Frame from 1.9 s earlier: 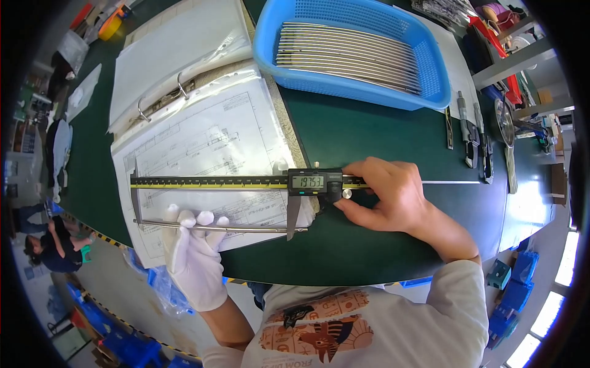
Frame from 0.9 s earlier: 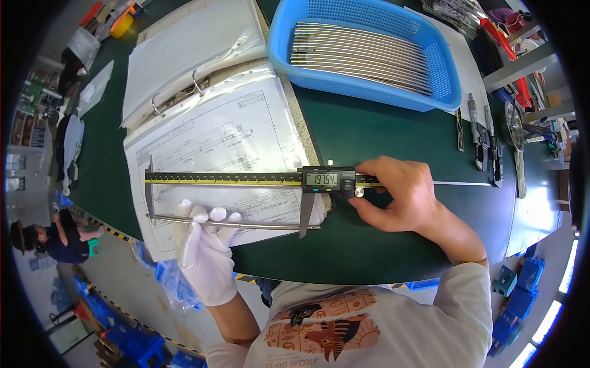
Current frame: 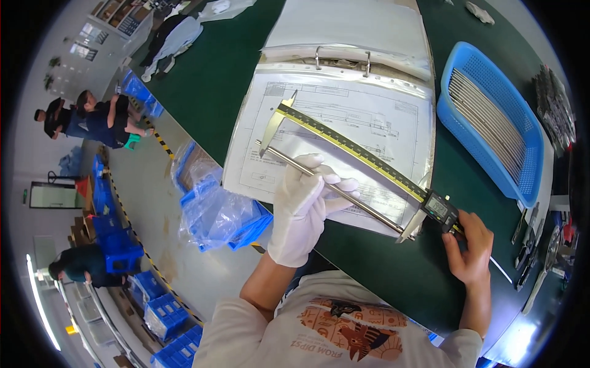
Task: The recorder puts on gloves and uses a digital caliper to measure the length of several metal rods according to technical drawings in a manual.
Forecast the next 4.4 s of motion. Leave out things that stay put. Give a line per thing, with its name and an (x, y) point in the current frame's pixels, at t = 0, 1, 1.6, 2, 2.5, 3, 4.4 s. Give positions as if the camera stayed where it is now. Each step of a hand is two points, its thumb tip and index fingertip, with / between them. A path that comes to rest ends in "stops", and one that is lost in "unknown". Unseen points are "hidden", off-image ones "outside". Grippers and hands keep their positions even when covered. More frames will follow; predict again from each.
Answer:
thin steel rod: (333, 188) (334, 189) (335, 189) (337, 190) (335, 196) (334, 199) (330, 200)
left hand: (318, 176)/(321, 159) (314, 173)/(322, 161) (316, 173)/(321, 160) (316, 175)/(320, 160) (305, 174)/(308, 157) (299, 176)/(305, 155) (292, 175)/(301, 153)
right hand: (447, 235)/(455, 212) (450, 233)/(460, 214) (449, 232)/(461, 214) (450, 233)/(463, 217) (442, 234)/(456, 219) (438, 236)/(454, 225) (434, 236)/(452, 218)

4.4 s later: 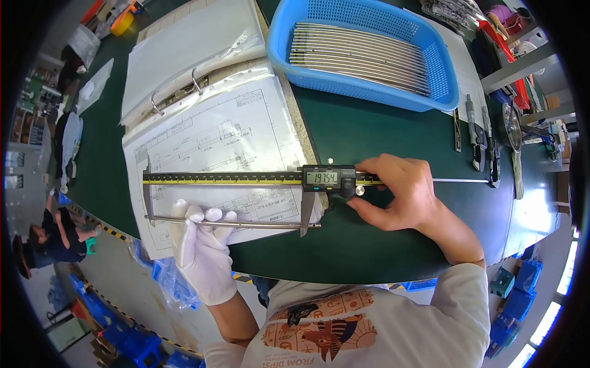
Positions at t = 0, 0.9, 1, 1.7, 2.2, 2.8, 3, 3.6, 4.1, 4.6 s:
left hand: (186, 224)/(183, 199) (188, 224)/(183, 199) (187, 226)/(181, 201) (196, 222)/(191, 201) (194, 222)/(189, 200) (194, 223)/(189, 201) (194, 222)/(187, 201) (148, 242)/(169, 202) stops

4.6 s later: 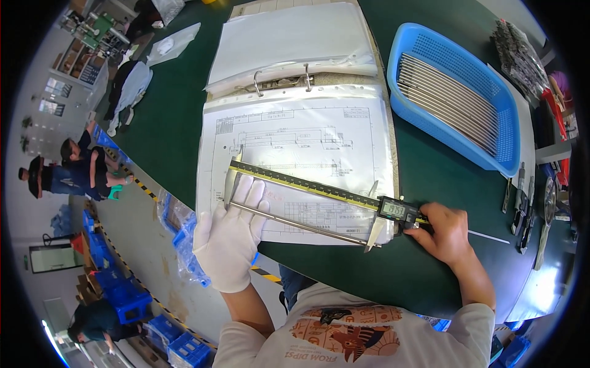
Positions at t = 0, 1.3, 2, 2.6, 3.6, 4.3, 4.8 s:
large digital caliper: (350, 197) (351, 191) (351, 193) (349, 194) (357, 205) (362, 201) (362, 190)
right hand: (406, 233)/(423, 216) (406, 227)/(422, 213) (405, 230)/(424, 216) (405, 231)/(423, 217) (408, 238)/(428, 225) (417, 238)/(434, 219) (424, 231)/(429, 210)

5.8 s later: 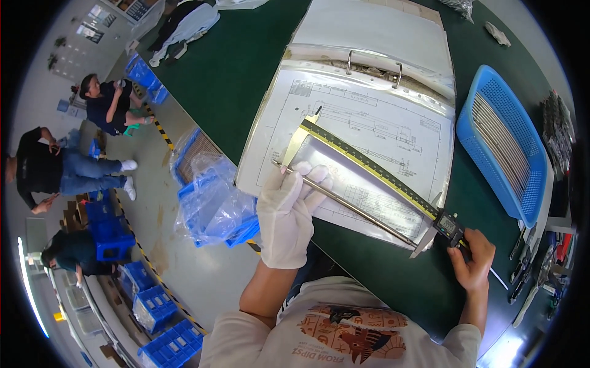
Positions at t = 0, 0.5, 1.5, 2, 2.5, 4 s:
large digital caliper: (410, 195) (401, 197) (395, 199) stops
thin steel rod: (349, 206) (345, 209) (334, 214) stops
left hand: (293, 173)/(300, 158) (278, 168)/(288, 158) (261, 174)/(273, 157) (264, 173)/(273, 155) (261, 174)/(272, 158) (266, 173)/(272, 159)
right hand: (449, 248)/(462, 234) (443, 248)/(457, 232) (439, 247)/(455, 235) (439, 247)/(457, 234) (433, 251)/(454, 237) (438, 247)/(456, 235)

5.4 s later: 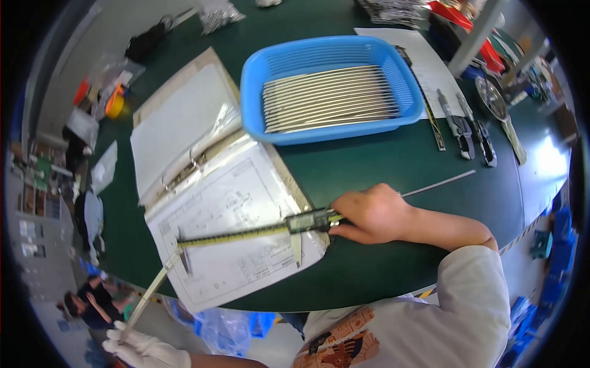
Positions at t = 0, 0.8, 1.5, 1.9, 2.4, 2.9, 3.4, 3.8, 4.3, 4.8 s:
large digital caliper: (267, 230) (261, 240) (264, 242) (274, 237) (268, 219) (279, 217) (274, 189) (288, 209) (287, 211) (285, 214)
thin steel rod: (147, 294) (347, 117) (347, 119) hidden hidden hidden hidden hidden hidden hidden
thin steel rod: hidden hidden hidden hidden hidden hidden (163, 307) (232, 274) (236, 273) (243, 270)
left hand: (111, 347)/(103, 334) (384, 121)/(377, 123) (361, 123)/(363, 99) (339, 87)/(338, 84) (356, 91)/(352, 82) (323, 57)/(321, 53) (139, 315)/(138, 304) (216, 275)/(217, 263) (221, 271)/(223, 259) (223, 272)/(225, 257)
right hand: (335, 228)/(347, 209) (319, 243)/(327, 226) (321, 247)/(331, 229) (331, 239)/(340, 223) (342, 221)/(343, 202) (342, 218)/(339, 197) (355, 207)/(352, 187) (360, 228)/(350, 197) (354, 223)/(340, 198) (359, 218)/(337, 195)

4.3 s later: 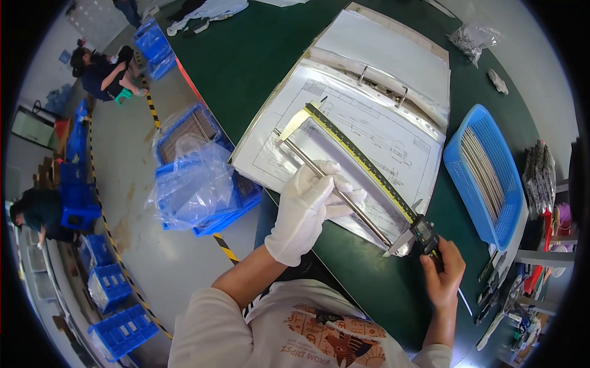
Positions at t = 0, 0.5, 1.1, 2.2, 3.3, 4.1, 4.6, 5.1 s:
large digital caliper: (395, 198) (394, 198) (382, 200) (376, 206) stops
thin steel rod: (336, 190) (339, 195) (330, 199) (325, 207) (328, 206) stops
left hand: (331, 175)/(337, 169) (328, 177)/(335, 169) (310, 175)/(320, 165) (295, 172)/(311, 160) (300, 178)/(314, 165) (300, 181)/(315, 169) unknown
right hand: (422, 257)/(434, 235) (428, 258)/(440, 232) (416, 256)/(431, 238) (410, 256)/(428, 247) stops

